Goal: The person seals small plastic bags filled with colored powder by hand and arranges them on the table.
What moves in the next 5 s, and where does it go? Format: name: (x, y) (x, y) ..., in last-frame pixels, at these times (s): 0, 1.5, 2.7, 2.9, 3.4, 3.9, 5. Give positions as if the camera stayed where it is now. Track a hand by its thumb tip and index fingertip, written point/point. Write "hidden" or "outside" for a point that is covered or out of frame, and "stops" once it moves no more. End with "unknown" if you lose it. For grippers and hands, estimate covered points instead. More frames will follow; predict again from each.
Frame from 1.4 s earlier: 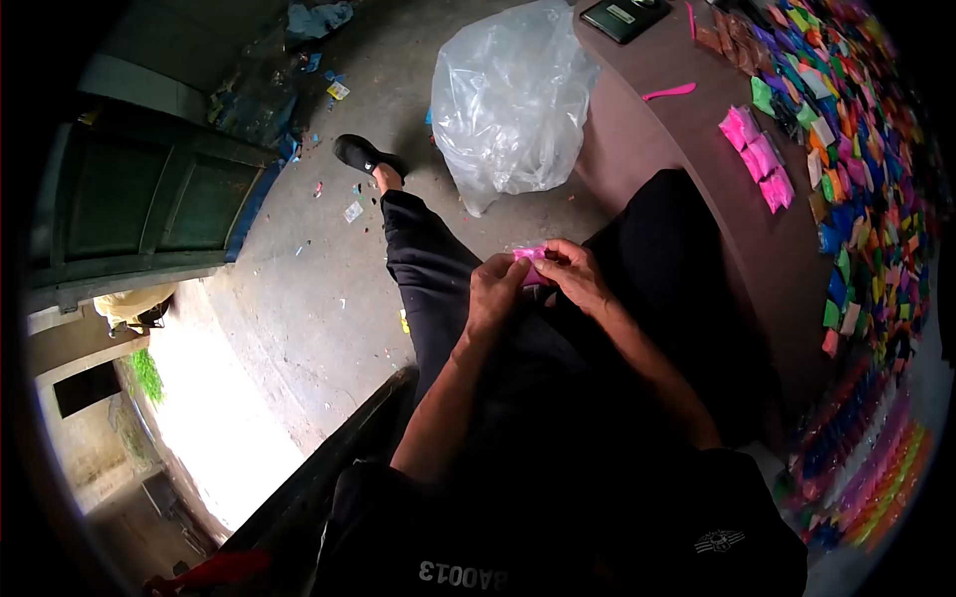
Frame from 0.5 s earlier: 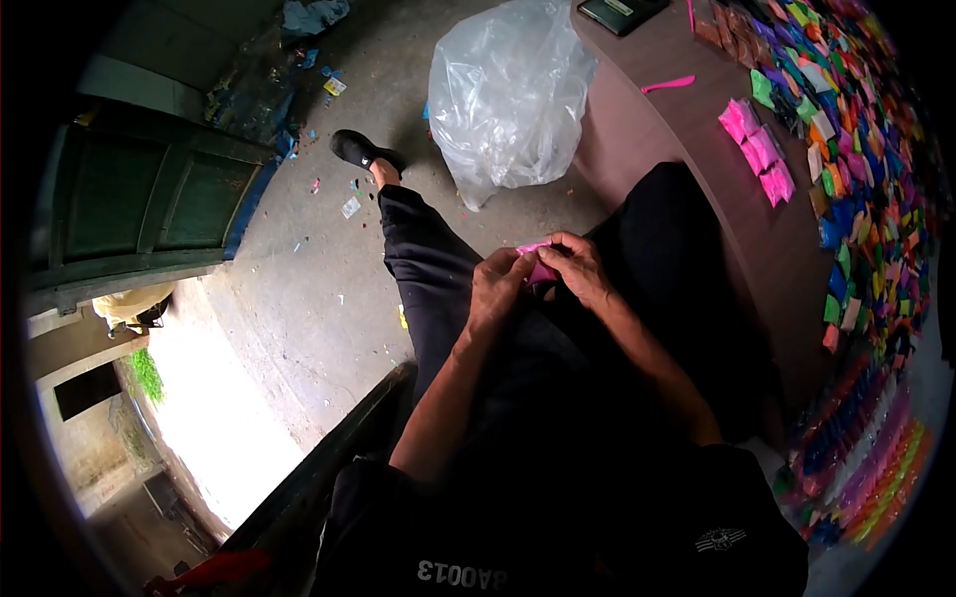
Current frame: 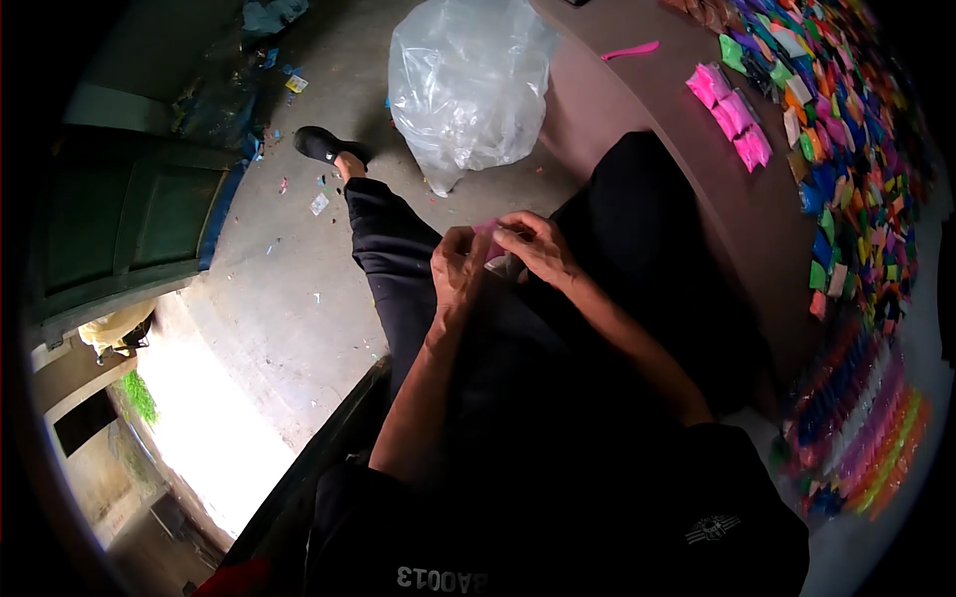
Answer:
left hand: (485, 231)/(481, 235) (490, 236)/(493, 240) (493, 240)/(496, 246) (487, 239)/(488, 247) (493, 237)/(496, 243) stops

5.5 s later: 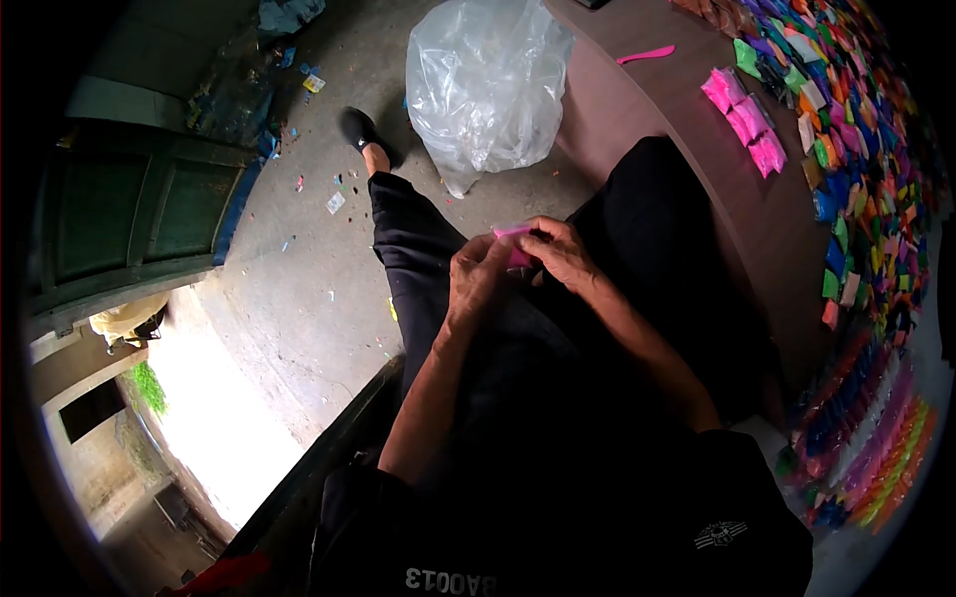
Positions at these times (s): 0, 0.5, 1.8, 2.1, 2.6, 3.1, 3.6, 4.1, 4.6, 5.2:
small bag of pink powder: (517, 246) (520, 256) (779, 282) (788, 276) (792, 277) (803, 280) (802, 278) (803, 279) (796, 287) (795, 292)
thin pink plastic tool: (647, 55) (647, 55) (647, 55) (647, 55) (647, 55) (650, 56) (641, 59) (629, 47) (776, 275) (780, 260)
left hand: (506, 237)/(513, 244) (509, 239)/(514, 241) (793, 290)/(781, 291) (792, 281)/(781, 280) (738, 184)/(732, 179) (664, 72)/(661, 57) (655, 61)/(645, 56) (650, 57)/(639, 50) (783, 273)/(793, 270) (795, 262)/(793, 259)
right hand: (517, 238)/(515, 241) (521, 237)/(518, 233) (788, 280)/(776, 273) (802, 277)/(790, 270) (804, 277)/(805, 274) (800, 301)/(815, 293) (792, 302)/(810, 292) (790, 305)/(810, 289) (789, 315)/(803, 301) (787, 319)/(799, 306)

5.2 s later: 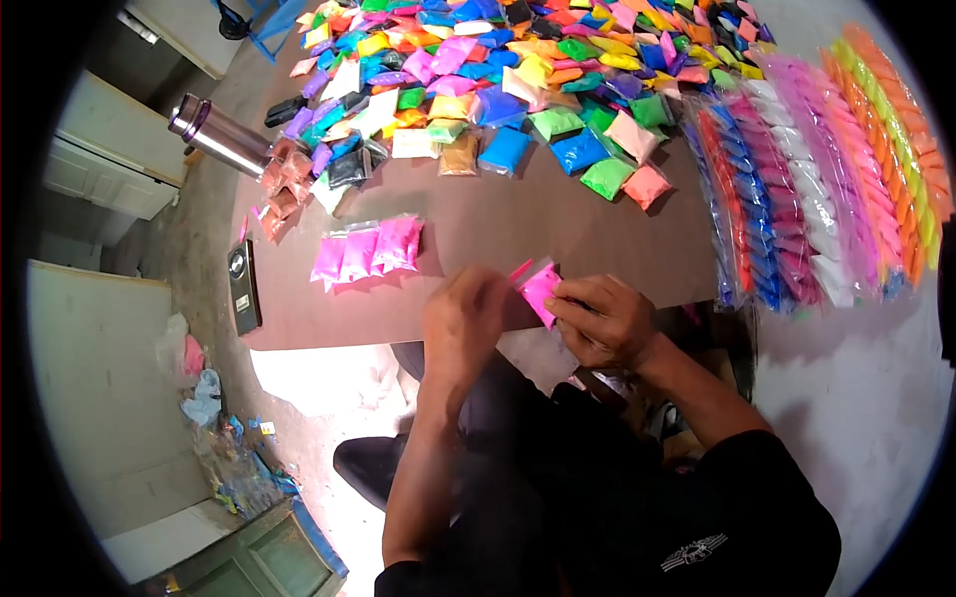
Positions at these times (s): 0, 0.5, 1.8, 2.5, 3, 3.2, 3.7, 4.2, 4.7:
thin pink plastic tool: (514, 276) (534, 257) (499, 297) (508, 287) (508, 286) (509, 295) (505, 291) (515, 279) (502, 271)
left hand: (503, 284)/(499, 285) (520, 264)/(515, 261) (489, 307)/(483, 302) (501, 301)/(498, 298) (504, 298)/(499, 297) (499, 307)/(496, 306) (501, 301)/(495, 303) (506, 285)/(502, 285) (497, 281)/(491, 282)

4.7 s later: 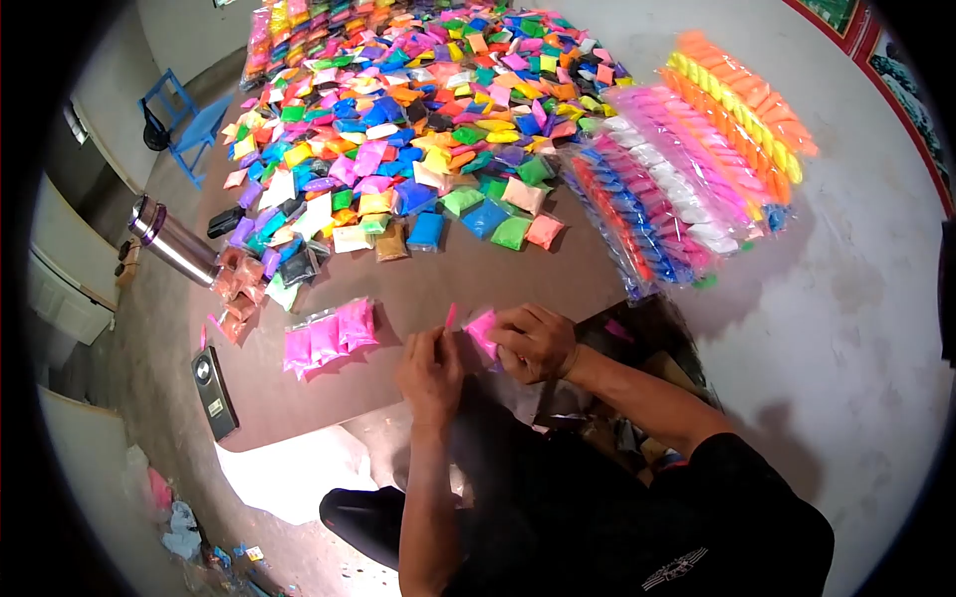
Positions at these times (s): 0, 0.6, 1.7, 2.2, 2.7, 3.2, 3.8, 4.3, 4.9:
small bag of pink powder: (482, 333) (479, 322) (489, 306) (484, 319) stops
thin pink plastic tool: (450, 321) (454, 323) (470, 296) (467, 304) (464, 312) (461, 320) (466, 325) (464, 319) (457, 317)
left hand: (447, 331)/(443, 333) (449, 340)/(446, 335) (462, 300)/(457, 300) (450, 324)/(446, 330) (467, 348)/(461, 349) (458, 328)/(450, 332) (463, 338)/(457, 341) (462, 326)/(454, 331) (455, 326)/(448, 330)
right hand: (506, 342)/(494, 331) (504, 335)/(488, 324) (513, 330)/(507, 320) (510, 335)/(501, 328) (502, 330)/(495, 312) stops

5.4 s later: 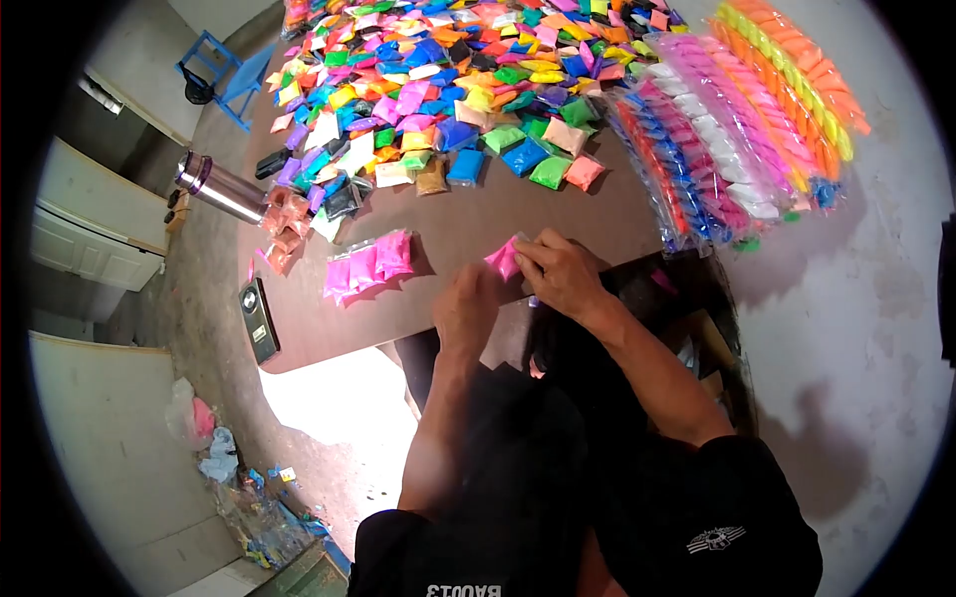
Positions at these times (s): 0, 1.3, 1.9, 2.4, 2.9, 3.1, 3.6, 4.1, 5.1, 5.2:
small bag of pink powder: (505, 260) (505, 257) (503, 257) (503, 256) (504, 257) (504, 256) (504, 254) (503, 257) (432, 312) (405, 329)
thin pink plastic tool: hidden (479, 250) (482, 255) (487, 259) (481, 256) (478, 254) (434, 285) (393, 314) (295, 295) (294, 295)
left hand: (488, 273)/(482, 277) (478, 261)/(475, 267) (477, 268)/(473, 272) (482, 271)/(476, 275) (482, 274)/(479, 280) (474, 263)/(472, 268) (482, 266)/(474, 269) (392, 329)/(391, 330) (296, 304)/(300, 306) (296, 305)/(299, 308)
right hand: (522, 257)/(520, 250) (522, 256)/(520, 248) (522, 256)/(520, 250) (520, 256)/(516, 247) (518, 256)/(516, 246) (520, 255)/(518, 247) (519, 256)/(517, 246) (512, 268)/(513, 246) (439, 326)/(423, 307) (412, 350)/(394, 336)

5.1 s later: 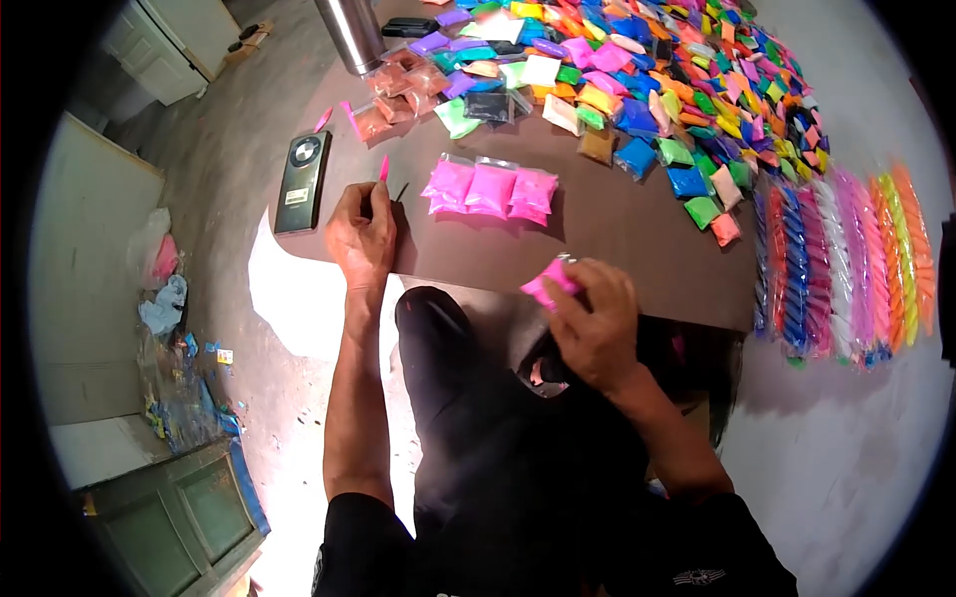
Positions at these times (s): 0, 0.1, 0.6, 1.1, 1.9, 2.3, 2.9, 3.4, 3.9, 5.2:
small bag of pink powder: (548, 282) (508, 285) (444, 249) (438, 243) (447, 241) stops
thin pink plastic tool: (384, 173) (383, 173) (378, 172) (380, 172) (383, 175) (383, 173) (385, 170) (393, 179) (397, 184) (509, 247)
small bag of pink powder: (603, 82) (603, 82) (603, 82) (603, 82) (603, 82) (603, 82) (601, 80) (635, 168) (648, 255) (558, 357)
left hand: (380, 185)/(379, 190) (379, 185)/(378, 191) (377, 187)/(377, 191) (377, 186)/(376, 190) (380, 186)/(381, 193) (380, 184)/(379, 192) (381, 182)/(380, 188) (390, 190)/(383, 190) (395, 190)/(384, 192) (568, 377)/(557, 381)
right hand: (560, 304)/(561, 274) (515, 315)/(508, 289) (457, 275)/(447, 250) (454, 268)/(446, 239) (603, 248)/(606, 225) (706, 178)/(711, 168) (612, 91)/(619, 85) (665, 176)/(657, 201) (682, 275)/(668, 293) (575, 379)/(577, 371)

